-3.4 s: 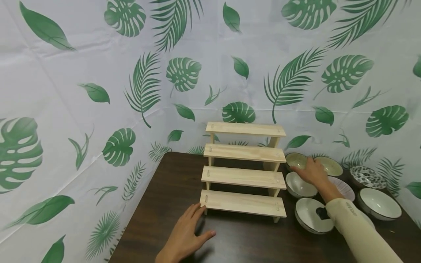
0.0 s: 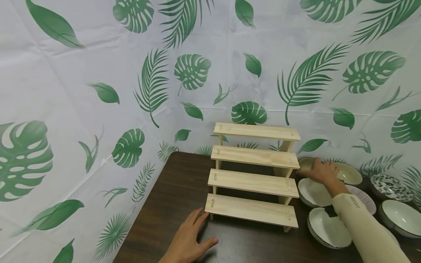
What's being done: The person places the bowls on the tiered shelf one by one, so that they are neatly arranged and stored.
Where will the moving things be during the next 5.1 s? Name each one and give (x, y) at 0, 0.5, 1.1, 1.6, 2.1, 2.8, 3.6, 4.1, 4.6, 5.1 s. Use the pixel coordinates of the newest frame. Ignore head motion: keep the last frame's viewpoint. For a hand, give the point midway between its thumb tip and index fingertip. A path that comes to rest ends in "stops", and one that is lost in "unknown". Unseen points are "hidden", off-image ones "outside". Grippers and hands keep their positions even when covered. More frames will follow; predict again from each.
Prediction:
olive-beige patterned bowl with dark rim: (309, 167) (309, 167) (311, 164) (313, 163) (313, 163) (315, 163) (317, 163) (317, 163) stops
right hand: (310, 167) (310, 165) (313, 164) (315, 163) (314, 161) (316, 161) (317, 161) (318, 159) stops

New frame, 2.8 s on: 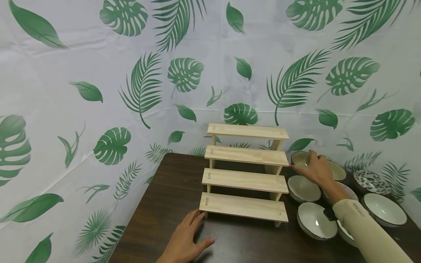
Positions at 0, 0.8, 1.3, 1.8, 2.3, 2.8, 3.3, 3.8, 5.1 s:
olive-beige patterned bowl with dark rim: (303, 161) (304, 161) (305, 161) (305, 159) (306, 158) (304, 156) (299, 152) (293, 147) (273, 135)
right hand: (304, 159) (305, 158) (306, 157) (306, 155) (306, 154) (304, 152) (299, 149) (294, 143) (273, 131)

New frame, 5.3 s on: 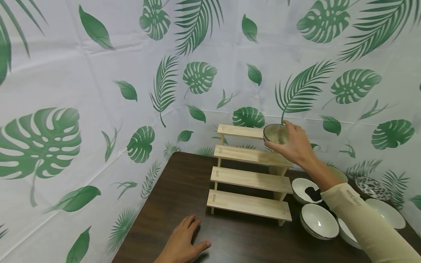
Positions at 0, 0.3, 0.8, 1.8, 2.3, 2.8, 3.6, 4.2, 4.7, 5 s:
olive-beige patterned bowl with dark rim: (276, 135) (272, 133) (265, 130) (254, 123) (250, 122) (245, 121) (238, 119) stops
right hand: (277, 131) (272, 129) (264, 126) (254, 118) (249, 118) (244, 118) (237, 115) stops

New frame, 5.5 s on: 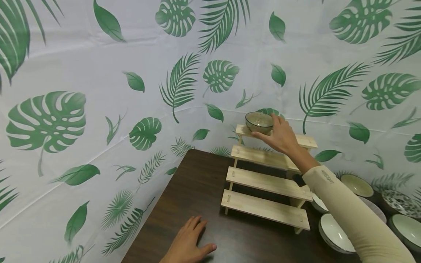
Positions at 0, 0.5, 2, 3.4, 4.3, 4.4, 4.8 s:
left hand: (213, 232) (217, 233) (225, 236) (232, 235) stops
right hand: (265, 123) (276, 129) (298, 147) (329, 164) (344, 173) (345, 174) (350, 177)

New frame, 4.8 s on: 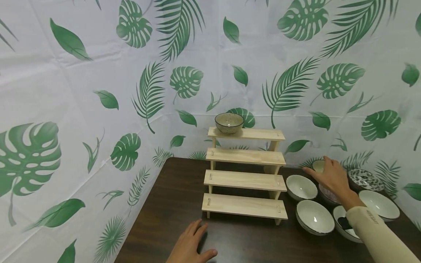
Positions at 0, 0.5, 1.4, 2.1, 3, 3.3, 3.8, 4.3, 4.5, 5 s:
left hand: (214, 236) (213, 236) (216, 237) (214, 212) (219, 211) (221, 211) (219, 207) (215, 205) stops
right hand: (317, 162) (321, 164) (328, 168) (328, 169) (328, 169) (327, 169) (326, 168) (328, 168) (328, 166) (330, 162)

